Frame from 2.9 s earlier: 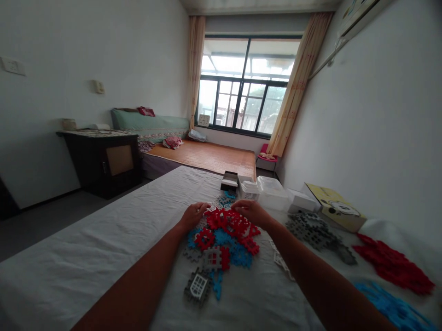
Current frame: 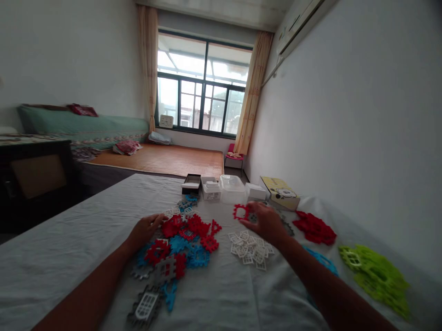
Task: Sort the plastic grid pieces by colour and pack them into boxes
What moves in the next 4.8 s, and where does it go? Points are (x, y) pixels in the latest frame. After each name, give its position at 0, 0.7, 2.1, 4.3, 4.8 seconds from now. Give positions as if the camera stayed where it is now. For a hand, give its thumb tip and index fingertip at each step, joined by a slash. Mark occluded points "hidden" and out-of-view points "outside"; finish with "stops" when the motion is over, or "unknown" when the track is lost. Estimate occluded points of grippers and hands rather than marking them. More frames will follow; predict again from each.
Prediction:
small red grid piece: hidden hidden hidden (213, 237) (237, 219)
right hand: (243, 220)/(247, 208) (219, 246)/(216, 238) (215, 236)/(212, 226) (216, 241)/(212, 229) (242, 227)/(234, 219)

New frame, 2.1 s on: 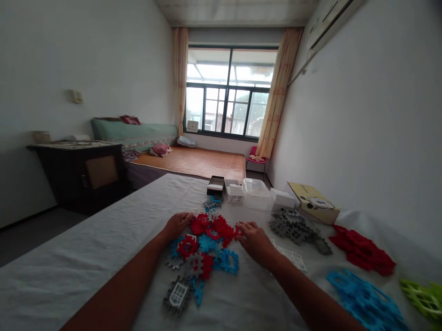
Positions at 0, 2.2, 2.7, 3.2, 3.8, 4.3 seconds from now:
small red grid piece: hidden (237, 238) (263, 224) hidden hidden hidden
right hand: (240, 238)/(236, 227) (241, 243)/(236, 230) (268, 232)/(259, 223) unknown

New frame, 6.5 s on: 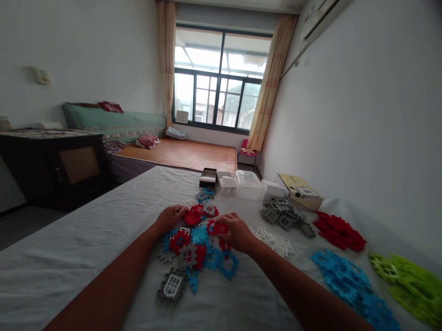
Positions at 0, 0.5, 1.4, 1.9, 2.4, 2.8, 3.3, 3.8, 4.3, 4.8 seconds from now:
red square frame piece: (217, 227) (342, 219) hidden hidden hidden hidden hidden hidden hidden hidden
red square lattice piece: hidden (221, 227) (224, 221) (334, 211) hidden hidden hidden hidden hidden hidden
red triangular grid piece: (224, 245) (224, 245) (224, 245) (224, 245) (224, 245) (224, 245) (224, 245) (223, 244) (245, 231) (337, 220)
right hand: (220, 235)/(211, 224) (342, 219)/(345, 215) (225, 229)/(224, 220) (329, 211)/(335, 213) unknown

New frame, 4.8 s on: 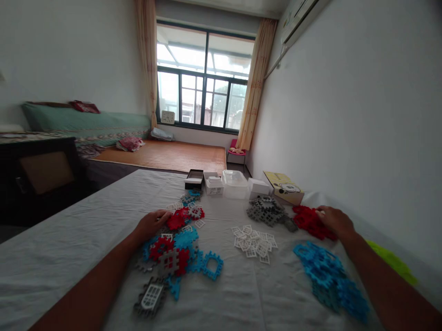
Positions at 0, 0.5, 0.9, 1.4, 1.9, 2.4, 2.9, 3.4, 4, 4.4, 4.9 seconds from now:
blue square frame piece: (212, 265) (210, 266) (222, 260) (313, 254) hidden hidden hidden hidden hidden hidden hidden
blue plastic grid piece: hidden hidden hidden hidden (197, 253) (203, 246) (211, 240) (324, 254) hidden hidden hidden
blue solid square piece: hidden hidden hidden hidden (194, 241) (194, 241) (194, 241) (194, 241) (195, 244) (199, 245) (305, 245)
left hand: (173, 214)/(175, 217) (173, 216)/(174, 221) (172, 215)/(175, 220) (173, 214)/(175, 217) (176, 210)/(181, 210) (171, 210)/(175, 211) (170, 210)/(174, 211) (173, 211)/(175, 212) (171, 212)/(174, 215) (171, 212)/(174, 218) (173, 212)/(176, 215)
right hand: (316, 211)/(315, 211) (207, 282)/(203, 260) (223, 272)/(212, 253) (314, 244)/(312, 236) (194, 278)/(190, 249) (202, 261)/(201, 239) (214, 241)/(210, 234) (322, 241)/(319, 239) (201, 256)/(195, 240) (209, 251)/(203, 236) (310, 252)/(304, 237)

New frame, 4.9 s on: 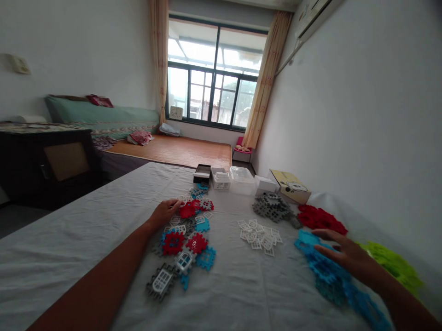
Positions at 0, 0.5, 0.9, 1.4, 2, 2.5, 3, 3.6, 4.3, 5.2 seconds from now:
blue square grid piece: (206, 258) (206, 258) (206, 258) (214, 238) (324, 247) hidden hidden hidden hidden hidden
blue plastic grid piece: (202, 225) (202, 225) (202, 225) (202, 225) (202, 225) (202, 225) (203, 223) (288, 227) (299, 239) hidden
white arched window piece: (162, 280) (162, 280) (162, 280) (162, 280) (162, 280) (162, 280) (162, 280) (162, 280) (162, 280) (153, 291)
right hand: (314, 246)/(308, 233) (255, 260)/(248, 244) (198, 238)/(197, 228) (216, 249)/(208, 233) (325, 248)/(324, 242) (231, 246)/(225, 239) (209, 232)/(201, 215) (285, 235)/(283, 222) (300, 240)/(294, 235) (159, 330)/(142, 306)

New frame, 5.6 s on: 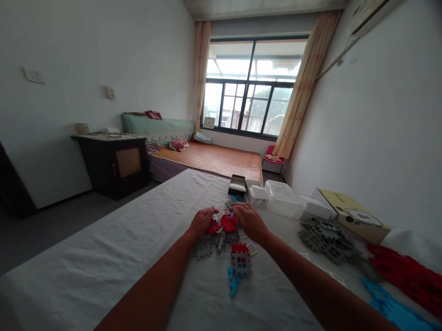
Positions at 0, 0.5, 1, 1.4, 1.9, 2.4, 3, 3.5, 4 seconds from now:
white arched window piece: (214, 291) (225, 265) stops
grey plastic grid piece: hidden hidden hidden (259, 257) (260, 257) (261, 257) (261, 256) (318, 229) hidden
left hand: (215, 207)/(219, 212) (218, 210)/(222, 210) (219, 212)/(223, 213) stops
right hand: (235, 212)/(230, 211) (230, 211)/(229, 208) (257, 234)/(251, 226) (261, 261)/(257, 247) (265, 249)/(257, 244) (261, 269)/(257, 244) (260, 265)/(257, 248) (316, 231)/(317, 220) (256, 253)/(251, 235)

